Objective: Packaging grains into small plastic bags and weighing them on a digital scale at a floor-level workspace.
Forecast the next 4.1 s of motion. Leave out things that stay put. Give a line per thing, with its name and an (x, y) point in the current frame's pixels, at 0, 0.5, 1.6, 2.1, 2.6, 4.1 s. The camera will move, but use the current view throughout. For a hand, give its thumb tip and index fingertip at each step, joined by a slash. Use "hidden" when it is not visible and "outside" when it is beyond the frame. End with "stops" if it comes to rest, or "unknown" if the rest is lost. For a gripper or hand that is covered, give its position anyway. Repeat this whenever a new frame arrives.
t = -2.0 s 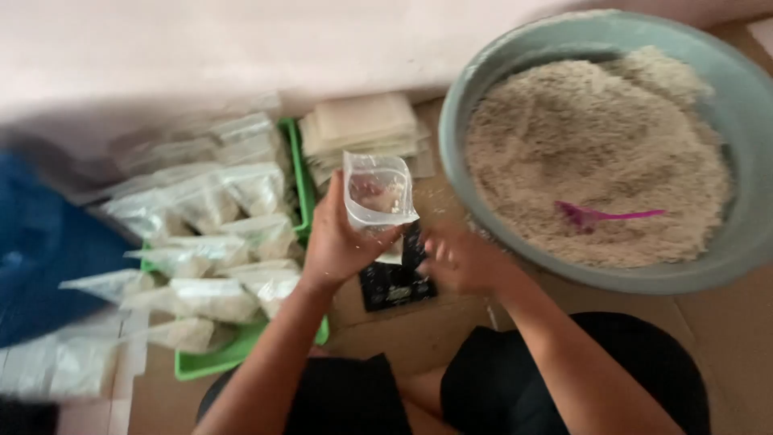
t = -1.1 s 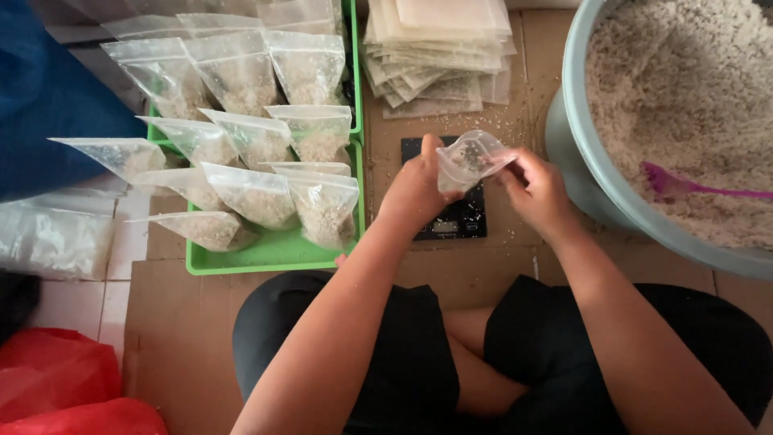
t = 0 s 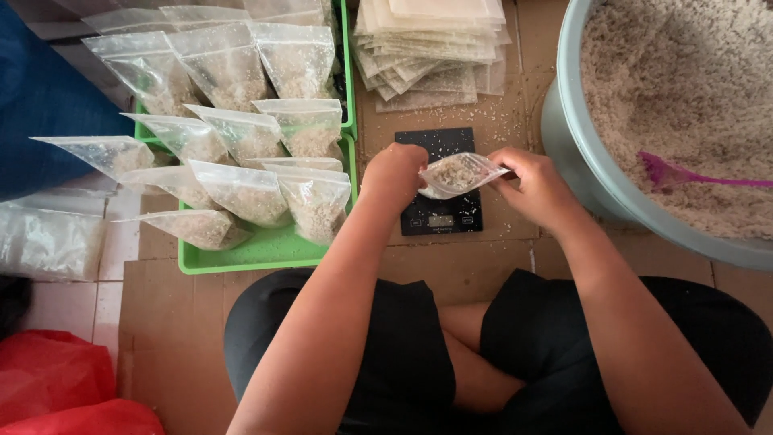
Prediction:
clear zip bag of grains: (459, 175) (458, 170) (456, 169) (456, 169) (440, 160) (531, 152)
purple plastic scoop: (684, 175) (684, 175) (684, 175) (684, 175) (668, 178) (616, 121)
left hand: (421, 186)/(423, 170) (412, 194)/(413, 166) (420, 227)/(403, 178) (486, 199)/(401, 145) (468, 179)/(402, 138) (528, 191)/(502, 136)
right hand: (484, 178)/(487, 175) (483, 192)/(488, 151) (491, 192)/(492, 159) (496, 184)/(491, 168) (702, 189)/(711, 189) (688, 153)/(695, 146)

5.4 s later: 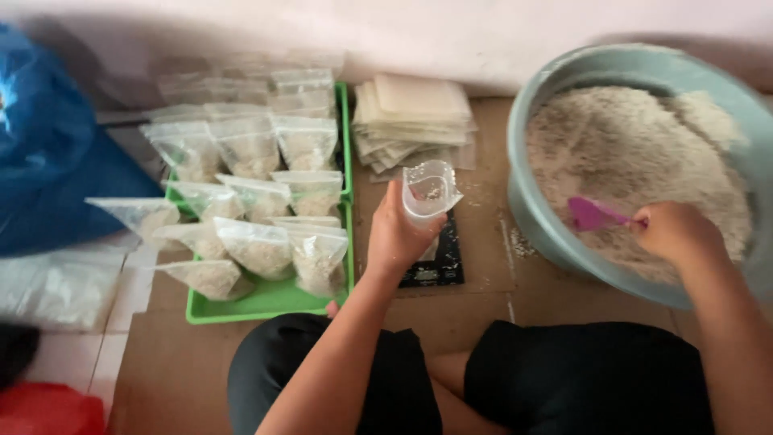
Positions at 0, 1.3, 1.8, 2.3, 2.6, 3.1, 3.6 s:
clear zip bag of grains: (429, 197) (426, 210) (425, 216) (429, 225) (432, 226) (439, 228) (441, 226)
left hand: (441, 220)/(414, 196) (400, 234)/(400, 212) (404, 211)/(406, 204) (408, 215)/(409, 212) (414, 216)/(411, 213) (433, 214)/(426, 214) (432, 222)/(426, 221)
right hand: (634, 223)/(633, 233) (456, 221)/(456, 206) (465, 207)/(461, 204) (459, 217)/(458, 213) (461, 214)/(463, 214) (455, 217)/(456, 215) (463, 220)/(465, 192)

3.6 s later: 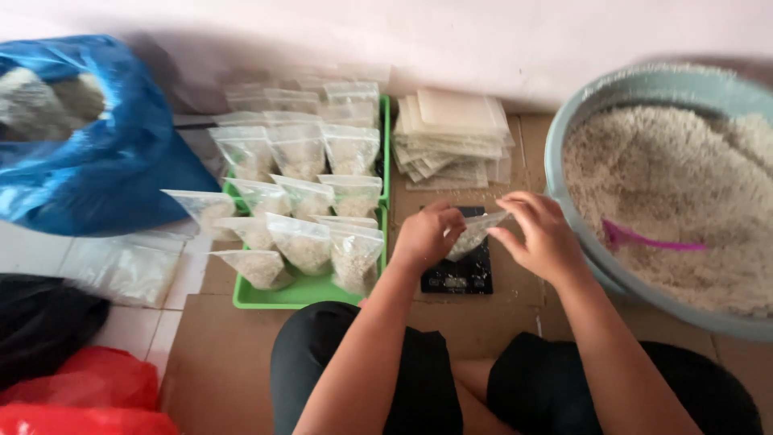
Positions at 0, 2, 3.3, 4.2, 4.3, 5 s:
clear zip bag of grains: (472, 233) (201, 238) stops
clear zip bag: hidden hidden (463, 115) (485, 168) (482, 191) (501, 260)
left hand: (463, 229)/(458, 228) (164, 249)/(119, 244) (443, 163)/(426, 159) (498, 221)/(458, 136) (497, 240)/(465, 150) (522, 317)/(492, 205)
right hand: (493, 228)/(497, 201) (568, 224)/(567, 212) (489, 132)/(509, 132) (507, 201)/(514, 203) (504, 217)/(513, 220) (532, 263)/(531, 251)

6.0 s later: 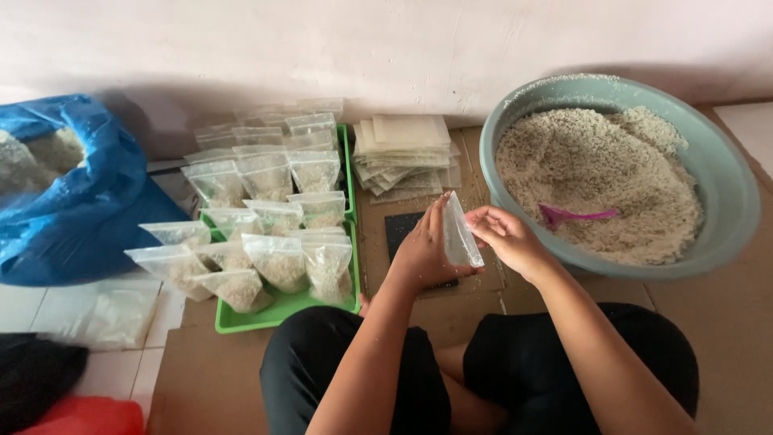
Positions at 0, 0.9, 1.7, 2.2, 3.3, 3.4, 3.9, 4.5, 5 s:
clear zip bag: (459, 232) (445, 200) (452, 206) (449, 196) (560, 149) (550, 147) (545, 139) (576, 160) (578, 164)
purple plastic scoop: (568, 216) (568, 216) (568, 216) (568, 216) (567, 207) (564, 207) (573, 210) (655, 131) (611, 138)
left hand: (483, 275)/(448, 191) (454, 234)/(432, 166) (457, 235)/(442, 181) (459, 225)/(438, 168) (576, 179)/(552, 123) (571, 176)/(546, 128) (570, 165)/(534, 120) (592, 189)/(567, 137) (588, 192)/(557, 140)
right hand: (469, 224)/(467, 217) (459, 207)/(454, 199) (478, 197)/(468, 188) (486, 183)/(487, 171) (577, 210)/(574, 218) (574, 205)/(571, 213) (585, 208)/(583, 223) (692, 142)/(694, 156) (632, 139)/(644, 152)

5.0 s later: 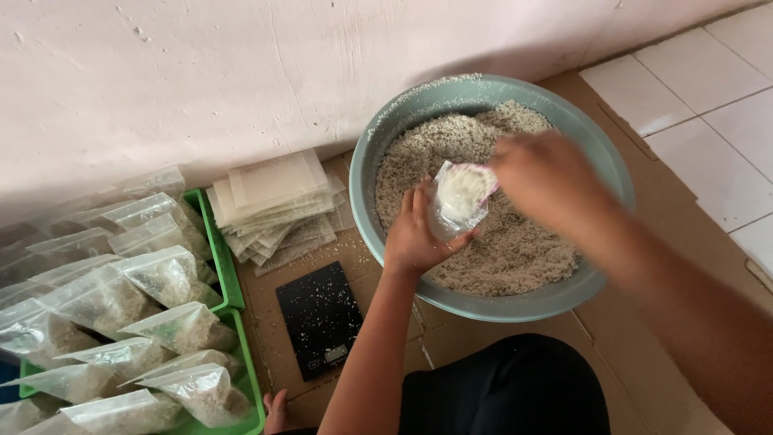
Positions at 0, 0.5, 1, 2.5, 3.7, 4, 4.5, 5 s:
clear zip bag: (455, 205) (440, 204) (434, 205) (440, 212) (438, 212) (439, 210) (441, 213) (444, 217)
purple plastic scoop: (476, 185) (502, 151) (491, 226) (462, 189) (472, 221) (474, 226) (502, 162) (473, 184)
left hand: (473, 238)/(428, 181) (460, 237)/(424, 194) (458, 232)/(418, 188) (462, 242)/(418, 192) (459, 245)/(420, 195) (460, 246)/(419, 196) (461, 241)/(421, 197) (464, 240)/(425, 199)
right hand: (502, 171)/(517, 183) (560, 156)/(562, 164) (505, 229)/(513, 235) (490, 170)/(507, 186) (474, 233)/(471, 236) (493, 220)/(492, 228) (540, 157)/(553, 176) (512, 165)/(540, 181)

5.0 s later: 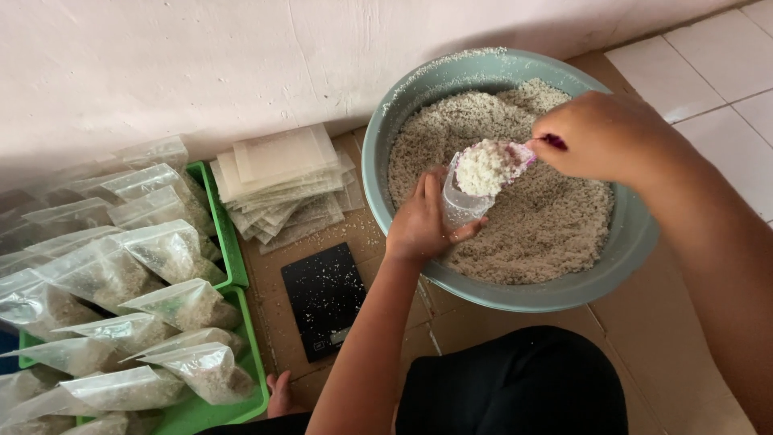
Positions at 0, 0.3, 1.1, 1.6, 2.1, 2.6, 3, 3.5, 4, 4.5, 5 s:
clear zip bag: (465, 197) (463, 192) (461, 188) (458, 188) (458, 190) (459, 187) (451, 184) (462, 183) (469, 206) (461, 210) (465, 212)
purple plastic scoop: (504, 162) (475, 182) (545, 138) (515, 216) (523, 191) (519, 217) (513, 253) stops
left hand: (486, 222)/(444, 177) (481, 226)/(442, 176) (479, 217)/(440, 174) (479, 216)/(437, 174) (479, 218)/(441, 179) (476, 220)/(439, 176) (473, 213)/(437, 170) (480, 218)/(441, 162) (445, 189)/(444, 176) (442, 189)/(433, 192) (465, 210)/(452, 192)
right hand: (545, 142)/(577, 161) (513, 159)/(522, 181) (605, 119)/(623, 148) (565, 238)/(567, 227) (565, 202)/(564, 200) (536, 222)/(533, 222) (484, 196)/(493, 187) (480, 198)/(485, 198) (498, 199)/(495, 200) (495, 210)/(502, 184) (492, 203)/(494, 206)

